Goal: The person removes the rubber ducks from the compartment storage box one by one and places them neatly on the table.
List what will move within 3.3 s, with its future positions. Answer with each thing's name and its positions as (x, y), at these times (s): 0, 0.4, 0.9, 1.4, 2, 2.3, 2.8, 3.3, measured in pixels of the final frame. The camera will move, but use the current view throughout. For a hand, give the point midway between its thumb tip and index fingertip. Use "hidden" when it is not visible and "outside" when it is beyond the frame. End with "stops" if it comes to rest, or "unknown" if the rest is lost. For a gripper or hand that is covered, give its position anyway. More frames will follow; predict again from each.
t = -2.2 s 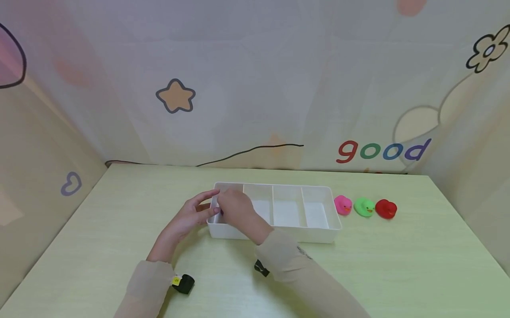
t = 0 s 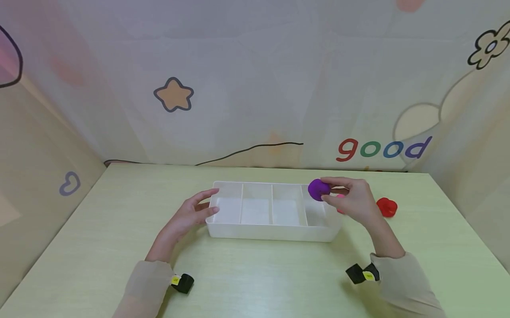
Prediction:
purple rubber duck: (319, 190) (345, 191) (375, 193) (395, 195) (410, 199) (411, 204) (411, 209) (409, 209)
right hand: (320, 186) (345, 187) (373, 188) (392, 189) (405, 192) (406, 196) (405, 200) (402, 201)

